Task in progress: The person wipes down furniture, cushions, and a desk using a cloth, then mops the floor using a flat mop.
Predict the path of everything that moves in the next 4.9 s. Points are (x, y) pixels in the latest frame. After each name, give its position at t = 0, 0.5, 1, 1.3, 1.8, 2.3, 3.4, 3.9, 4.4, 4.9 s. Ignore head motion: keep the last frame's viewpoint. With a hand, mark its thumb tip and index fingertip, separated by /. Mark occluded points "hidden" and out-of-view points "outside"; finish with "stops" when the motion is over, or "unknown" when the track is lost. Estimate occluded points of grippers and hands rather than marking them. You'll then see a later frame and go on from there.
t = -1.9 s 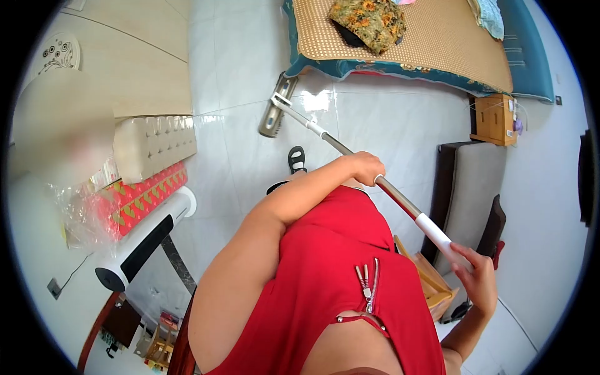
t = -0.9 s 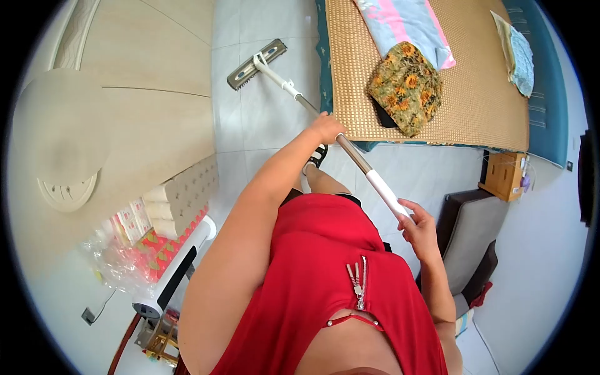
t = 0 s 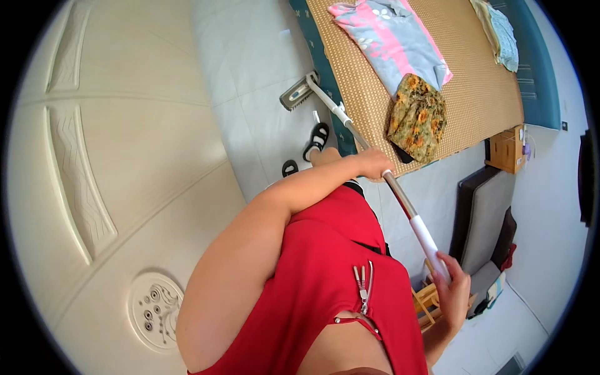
flat mop with silver and white handle: (359, 137) (317, 0) outside outside outside outside outside outside outside outside
left hand: (382, 175)/(386, 174) (335, 34)/(339, 28) (344, 19)/(344, 15) (324, 3)/(328, 0) outside outside outside outside outside outside
right hand: (433, 275)/(439, 257) (401, 48)/(397, 33) (408, 2)/outside outside outside outside outside unknown

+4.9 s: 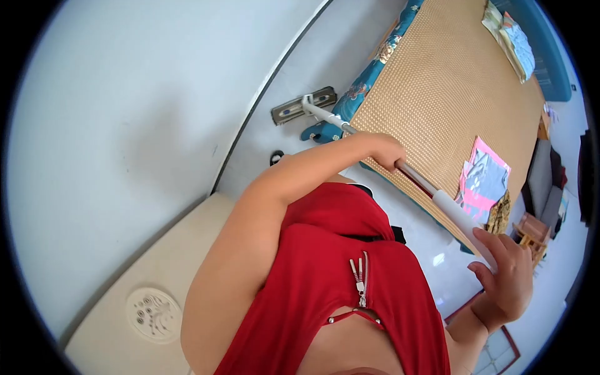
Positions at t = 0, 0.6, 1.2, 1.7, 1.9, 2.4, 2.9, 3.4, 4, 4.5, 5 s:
flat mop with silver and white handle: (352, 130) (377, 57) outside outside outside outside outside outside hidden outside outside
left hand: (391, 173)/(390, 168) (381, 141)/(382, 140) (395, 43)/(397, 44) outside outside outside outside outside outside outside outside
right hand: (476, 264)/(482, 233) (494, 293)/(513, 245) (513, 7)/outside unknown

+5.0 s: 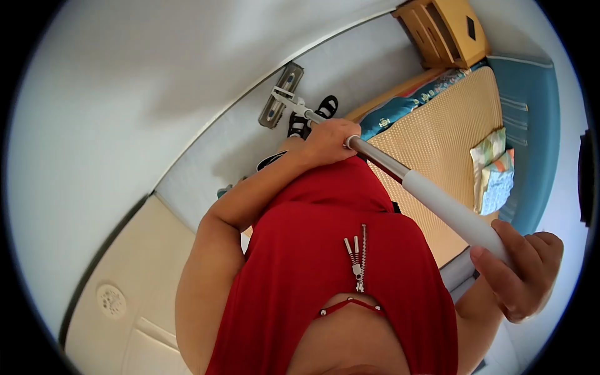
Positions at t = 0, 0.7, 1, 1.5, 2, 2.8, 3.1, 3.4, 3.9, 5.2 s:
flat mop with silver and white handle: (361, 147) (234, 185) (229, 173) (207, 179) (174, 220) (143, 233) (128, 236) (116, 245) (123, 265) (159, 293)
left hand: (355, 148)/(350, 142) (251, 176)/(244, 174) (246, 162)/(239, 162) (232, 163)/(226, 163) (190, 201)/(187, 203) (159, 205)/(157, 208) (141, 210)/(144, 216) (127, 216)/(130, 220) (124, 236)/(130, 238) (163, 273)/(165, 274)
right hand: (476, 262)/(482, 250) (290, 204)/(268, 200) (270, 172)/(250, 169) (223, 197)/(196, 186) (167, 227)/(161, 229) (114, 254)/(110, 256) (101, 249)/(97, 250) (91, 264)/(88, 264) (104, 290)/(105, 293) (123, 311)/(127, 311)

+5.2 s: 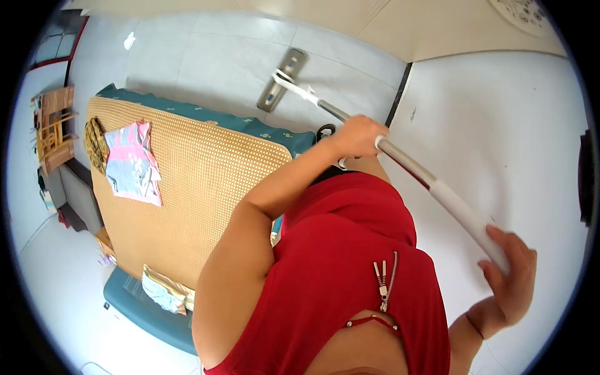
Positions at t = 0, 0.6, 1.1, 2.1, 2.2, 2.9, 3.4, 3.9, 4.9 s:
flat mop with silver and white handle: (389, 150) (363, 66) (270, 9) (218, 16) (231, 14) (392, 61) (406, 37) outside (286, 4)
left hand: (382, 148)/(377, 141) (357, 76)/(354, 72) (267, 29)/(264, 22) (222, 34)/(222, 32) (235, 33)/(235, 32) (426, 120)/(421, 112) (434, 94)/(436, 90) (305, 16)/(303, 11) (334, 36)/(329, 31)
right hand: (486, 263)/(493, 232) (490, 116)/(482, 87) outside (263, 3)/outside (290, 4)/outside (539, 230)/(541, 208) (559, 169)/(559, 148) outside (427, 38)/(419, 11)

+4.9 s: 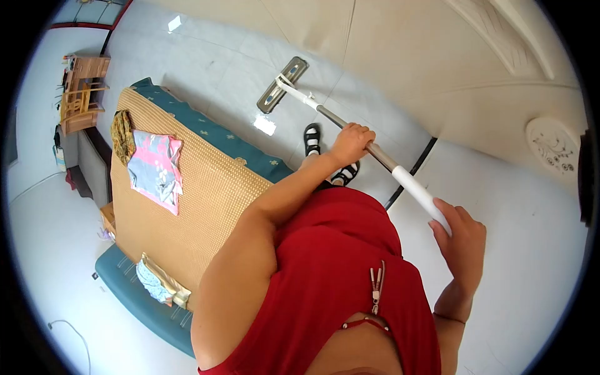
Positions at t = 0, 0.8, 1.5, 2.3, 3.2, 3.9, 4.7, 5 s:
flat mop with silver and white handle: (337, 121) (219, 35) outside (151, 32) (166, 47) (143, 45) (125, 18) (124, 6)
left hand: (371, 147)/(368, 142) (270, 37)/(268, 33) (248, 7)/(247, 2) (163, 38)/(165, 34) (203, 52)/(204, 49) (161, 54)/(164, 50) (148, 19)/(149, 15) (145, 11)/(147, 6)
right hand: (432, 224)/(439, 201) (272, 8)/outside outside (149, 31)/(148, 27) outside (127, 40)/(130, 33) (92, 10)/(94, 3) outside

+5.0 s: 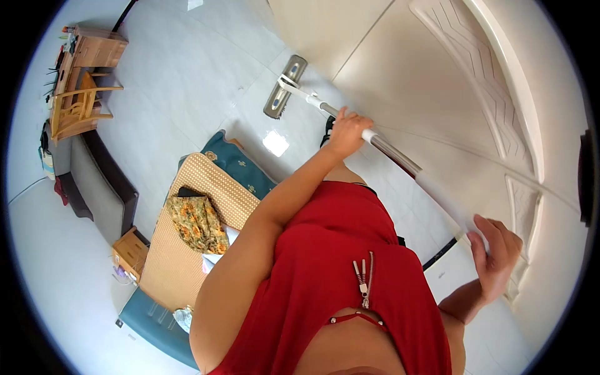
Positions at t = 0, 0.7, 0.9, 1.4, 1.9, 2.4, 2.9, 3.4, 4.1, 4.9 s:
flat mop with silver and white handle: (375, 140) (306, 72) (266, 93) (225, 79) (192, 65) (225, 49) (197, 3) (161, 9) (128, 17) (109, 90)
left hand: (360, 133)/(369, 127) (311, 80)/(314, 75) (317, 118)/(323, 112) (248, 88)/(253, 82) (214, 68)/(216, 63) (276, 65)/(285, 60) (218, 18)/(222, 12) (184, 20)/(185, 16) (162, 23)/(166, 17) (132, 84)/(132, 83)
right hand: (469, 234)/(480, 220) (441, 98)/(437, 79) (468, 180)/(467, 147) (260, 104)/(260, 81) (202, 84)/(197, 72) (333, 11)/outside outside outside (73, 23)/(76, 17) (84, 138)/(86, 131)

